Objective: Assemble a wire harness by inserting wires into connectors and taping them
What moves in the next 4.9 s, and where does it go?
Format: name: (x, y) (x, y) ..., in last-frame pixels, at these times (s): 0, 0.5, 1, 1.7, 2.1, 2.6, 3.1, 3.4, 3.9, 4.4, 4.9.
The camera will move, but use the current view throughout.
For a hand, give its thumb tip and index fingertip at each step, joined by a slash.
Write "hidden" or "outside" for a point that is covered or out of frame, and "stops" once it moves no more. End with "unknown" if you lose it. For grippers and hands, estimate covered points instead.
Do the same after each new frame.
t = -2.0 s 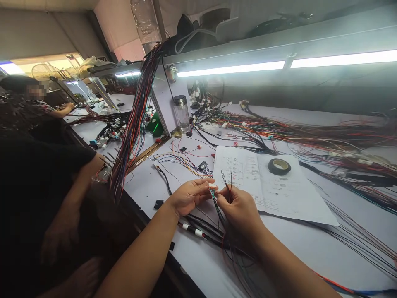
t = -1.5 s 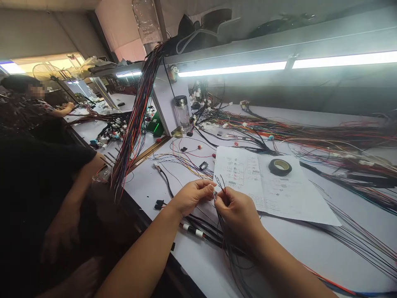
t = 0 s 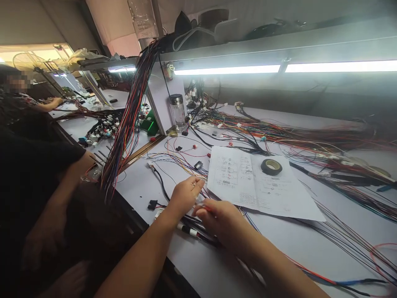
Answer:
multicolored wire harness with small connector: (202, 204) (204, 191) (203, 192) (204, 194) (204, 195) (204, 192) stops
left hand: (204, 181)/(202, 186) (201, 176)/(204, 187) (202, 177)/(204, 188) (197, 175)/(203, 188) (199, 177)/(203, 191) (201, 176)/(203, 187) (198, 174)/(202, 187) (198, 174)/(202, 189) stops
right hand: (200, 209)/(202, 220) (209, 191)/(207, 200) (207, 192)/(209, 201) (210, 191)/(209, 202) (206, 203)/(213, 214) (211, 190)/(208, 192) (206, 197)/(208, 203) (207, 196)/(210, 203) (207, 196)/(211, 205) (208, 195)/(211, 205) (207, 198)/(204, 198)

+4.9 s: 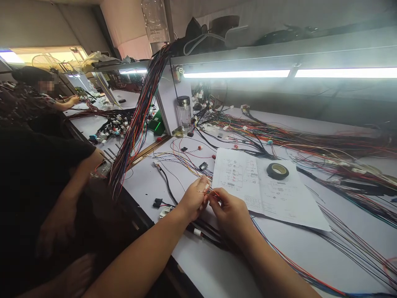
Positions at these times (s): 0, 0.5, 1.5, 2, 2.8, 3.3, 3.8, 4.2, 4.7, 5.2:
right hand: (212, 198)/(209, 198) (213, 198)/(211, 198) (212, 196)/(213, 201) (222, 188)/(220, 191) (219, 189)/(218, 193) (223, 185)/(222, 188) (219, 191)/(221, 196) (222, 188)/(222, 195) (220, 189)/(221, 195) (219, 192)/(217, 196)

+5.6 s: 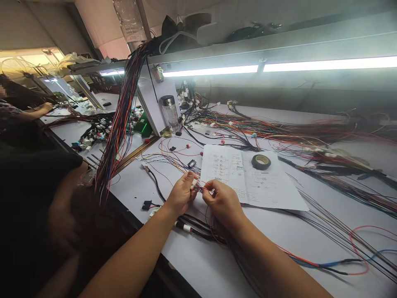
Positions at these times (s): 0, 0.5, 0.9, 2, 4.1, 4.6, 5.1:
left hand: (192, 172)/(196, 179) (191, 171)/(196, 179) (191, 171)/(196, 179) (191, 171)/(195, 179) (266, 196)/(250, 184) (263, 201)/(251, 195) (276, 219)/(273, 221)

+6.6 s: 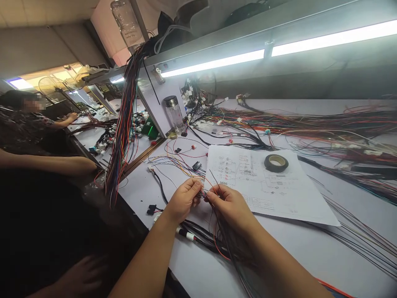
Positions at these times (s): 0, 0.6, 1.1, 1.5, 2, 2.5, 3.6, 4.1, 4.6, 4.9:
left hand: (201, 182)/(202, 190) (203, 184)/(203, 189) (203, 184)/(202, 188) (203, 183)/(201, 189) (204, 183)/(202, 188) (204, 184)/(202, 189) (200, 186)/(200, 192) (199, 191)/(202, 192) (202, 188)/(203, 191) (201, 183)/(200, 190)

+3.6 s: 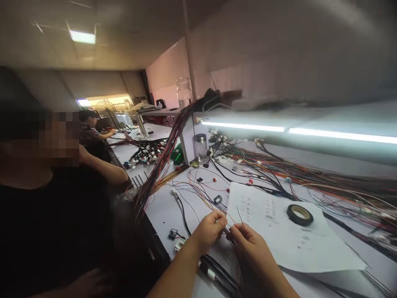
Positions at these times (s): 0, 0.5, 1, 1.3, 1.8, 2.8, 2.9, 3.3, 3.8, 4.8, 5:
left hand: (226, 217)/(224, 224) (225, 223)/(225, 225) (228, 220)/(227, 224) (228, 215)/(225, 222) (228, 215)/(226, 222) (225, 218)/(226, 219) (225, 219)/(226, 220) (226, 218)/(227, 218) (228, 216)/(228, 223) (222, 209)/(226, 222) (222, 209)/(226, 221)

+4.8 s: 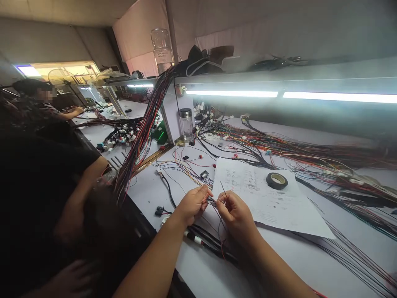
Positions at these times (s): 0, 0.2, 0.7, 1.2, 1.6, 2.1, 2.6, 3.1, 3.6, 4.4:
left hand: (207, 184)/(211, 196) (208, 184)/(211, 194) (207, 185)/(213, 195) (210, 187)/(214, 199) (212, 189)/(214, 200) (213, 187)/(215, 200) (210, 187)/(213, 187) (211, 186)/(213, 193) stops
right hand: (218, 202)/(220, 206) (217, 204)/(220, 208) (215, 205)/(215, 207) (215, 205)/(213, 206) (213, 205)/(212, 207) (213, 205)/(211, 206) (222, 198)/(219, 198) (222, 200)/(221, 202) (219, 207)/(221, 213) (213, 207)/(214, 211)

